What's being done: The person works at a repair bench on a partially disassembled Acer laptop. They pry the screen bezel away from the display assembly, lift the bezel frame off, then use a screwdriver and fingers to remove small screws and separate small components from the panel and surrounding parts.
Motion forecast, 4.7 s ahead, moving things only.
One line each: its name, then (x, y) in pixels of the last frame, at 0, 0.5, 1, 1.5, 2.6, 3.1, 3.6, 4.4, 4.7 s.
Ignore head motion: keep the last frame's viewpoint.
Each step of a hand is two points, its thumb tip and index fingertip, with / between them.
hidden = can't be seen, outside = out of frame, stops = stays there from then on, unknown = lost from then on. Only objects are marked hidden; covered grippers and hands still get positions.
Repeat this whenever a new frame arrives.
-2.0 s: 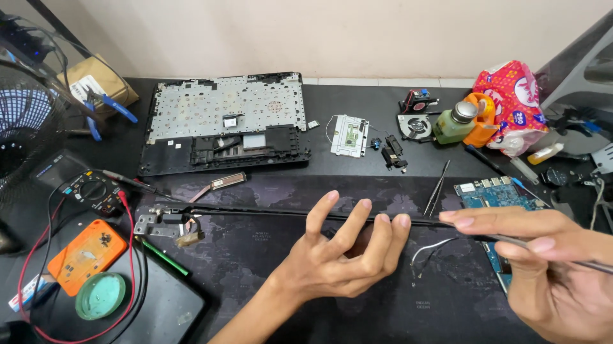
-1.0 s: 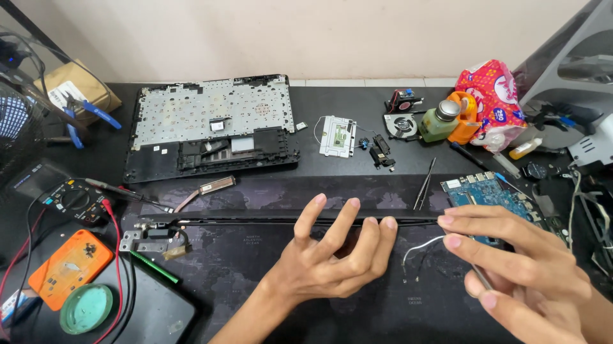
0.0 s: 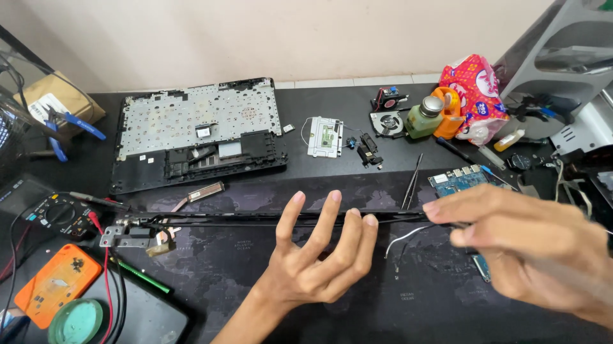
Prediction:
laptop display panel with lid and hinges: (284, 219) (283, 219) (283, 218) (281, 224) (299, 208) (292, 199) (290, 192) (318, 241) (318, 268)
black Acer screen bezel frame: (284, 224) (285, 224) (285, 222) (288, 226) (298, 214) (292, 208) (295, 196) (317, 242) (322, 268)
metal pry spudger: (536, 263) (534, 224) (528, 222) (538, 228) (523, 170) (430, 229) stops
left hand: (359, 230)/(371, 222) (360, 227)/(372, 223) (354, 222)/(379, 217) (375, 226)/(394, 215) (373, 220)/(388, 201) (365, 206)/(381, 180) (121, 312)/(158, 285) (223, 232)/(195, 216) (228, 257)/(210, 251)
right hand: (460, 219)/(465, 226) (536, 216)/(546, 212) (537, 217)/(544, 212) (479, 222)/(485, 218) (529, 166)/(515, 169) (423, 235)/(448, 213) (405, 203)/(413, 193) (410, 222)/(423, 207) (396, 238)/(416, 230)

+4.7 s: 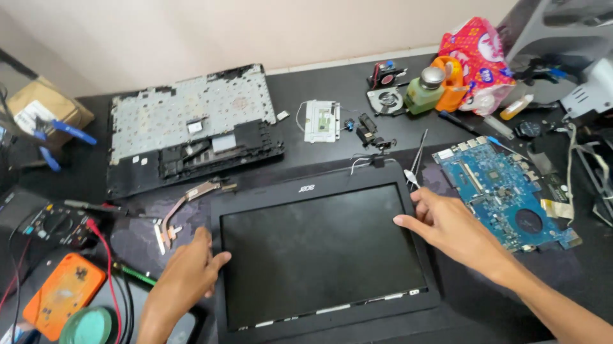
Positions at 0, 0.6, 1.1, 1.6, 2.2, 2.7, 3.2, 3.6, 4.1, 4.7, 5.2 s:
black Acer screen bezel frame: (323, 255) (329, 269) (413, 186) (555, 244) (541, 209) (541, 198) (505, 218) stops
left hand: (229, 252)/(210, 248) (212, 269)/(188, 265) (225, 224)/(220, 189) (403, 86)/(413, 112) (476, 117)/(470, 118) (443, 121)/(441, 111) (297, 210)/(296, 185) (273, 249)/(274, 217) (155, 234)/(156, 219) (306, 260)/(304, 223) (328, 263)/(326, 220)
right hand: (396, 219)/(416, 210) (402, 226)/(411, 203) (581, 199)/(569, 164) outside/(594, 330) (548, 320)/(548, 298) (544, 302)/(536, 279) (406, 182)/(404, 173) (345, 158)/(339, 151) (245, 188)/(237, 184) (403, 149)/(397, 142) (488, 121)/(474, 111)

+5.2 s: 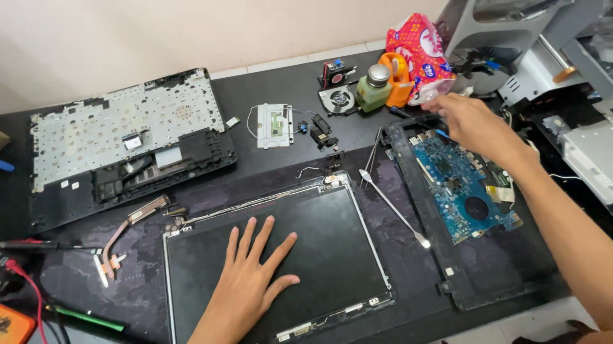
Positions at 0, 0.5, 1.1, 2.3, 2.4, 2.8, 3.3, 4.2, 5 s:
laptop display panel with lid and hinges: (276, 268) (276, 268) (276, 268) (278, 267) (278, 265) (261, 261) stops
black and blue precision screwdriver: (402, 115) (402, 115) (431, 87) (413, 137) (418, 142) (431, 190) (417, 198) (402, 207) (400, 210)
left hand: (299, 279)/(293, 234) (300, 277)/(293, 234) (303, 276)/(296, 235) (369, 258)/(351, 214) (369, 252)/(349, 209) (352, 220)/(327, 182) (362, 231)/(365, 218) (369, 234)/(367, 225) (369, 235)/(366, 227)
right hand: (444, 115)/(430, 106) (424, 116)/(423, 109) (422, 96)/(432, 83) (411, 144)/(447, 117) (416, 151)/(456, 122) (432, 201)/(475, 180) (423, 208)/(455, 192) (404, 221)/(417, 199) (415, 218)/(433, 197)

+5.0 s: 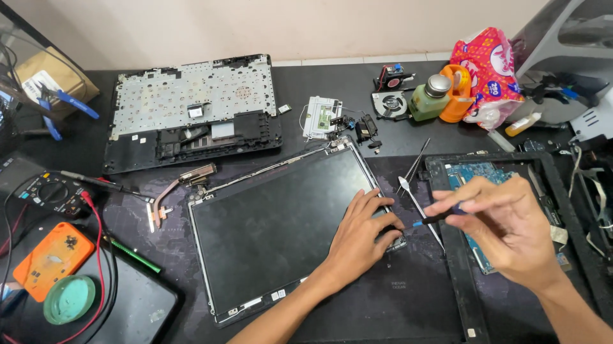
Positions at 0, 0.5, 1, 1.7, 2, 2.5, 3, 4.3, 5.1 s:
black and blue precision screwdriver: (436, 218) (442, 221) (437, 212) (436, 207) (431, 210) (494, 261) (575, 327) (373, 136) (398, 192)
small magnet covered with screws: (374, 143) (374, 143) (374, 143) (374, 143) (374, 143) (374, 143) (374, 143) (331, 131) (339, 192)
left hand: (398, 236)/(397, 228) (399, 235)/(399, 227) (399, 236)/(400, 227) (400, 236)/(402, 221) (400, 233)/(400, 227) (401, 226)/(394, 219) (405, 247)/(393, 238) (331, 211)/(327, 211) (304, 200)/(296, 198)
right hand: (451, 225)/(475, 204) (455, 228)/(475, 208) (452, 221)/(469, 204) (445, 218)/(468, 191) (445, 218)/(463, 193) unknown

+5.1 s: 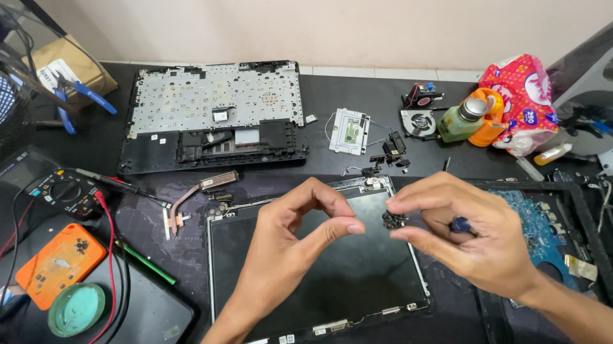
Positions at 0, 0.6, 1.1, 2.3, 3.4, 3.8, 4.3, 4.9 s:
laptop display panel with lid and hinges: (316, 263) (316, 263) (316, 263) (316, 263) (328, 247) (322, 254) (303, 257) (303, 257)
black and blue precision screwdriver: (460, 226) (442, 234) (444, 236) hidden (473, 163) (466, 139) (270, 288) (218, 294)
small magnet covered with screws: (394, 220) (381, 226) (383, 228) (415, 160) stops
left hand: (355, 226)/(346, 222) (369, 230)/(374, 221) (370, 231)/(381, 217) (365, 268)/(353, 220) (360, 286)/(374, 218) (286, 264)/(286, 245) (212, 273)/(225, 264) (209, 319)/(208, 282)
right hand: (403, 235)/(398, 207) (383, 248)/(386, 215) (385, 249)/(384, 207) (422, 158)/(422, 145) (499, 104)/(492, 117) (463, 136)/(460, 126) (284, 289)/(293, 266) (233, 301)/(227, 283)

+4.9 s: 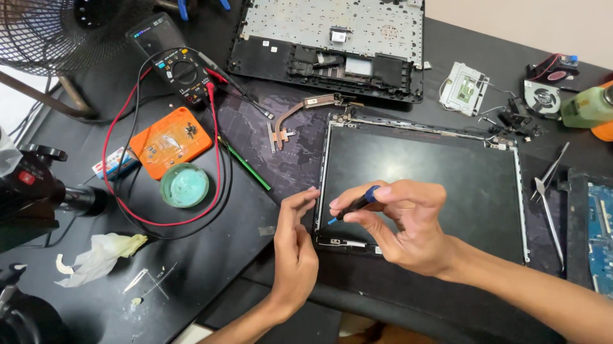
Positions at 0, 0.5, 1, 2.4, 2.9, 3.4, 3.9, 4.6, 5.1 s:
black and blue precision screwdriver: (354, 205) (347, 208) (348, 218) (327, 240) (324, 234) (315, 230) (309, 198) (283, 186) (298, 194)
left hand: (304, 231)/(315, 196) (286, 203)/(307, 187) (322, 236)/(339, 214) (323, 240)/(318, 218) (333, 246)/(320, 222) (327, 253)/(328, 226) (323, 223)/(329, 210) (290, 195)/(299, 177) (307, 200)/(314, 186)
right hand: (355, 217)/(384, 194) (349, 215)/(376, 193) (351, 234)/(356, 218) (330, 265)/(339, 245) (329, 253)/(336, 229) (330, 251)/(330, 237) (367, 216)/(362, 186) (394, 210)/(383, 202) (571, 131)/(569, 123)

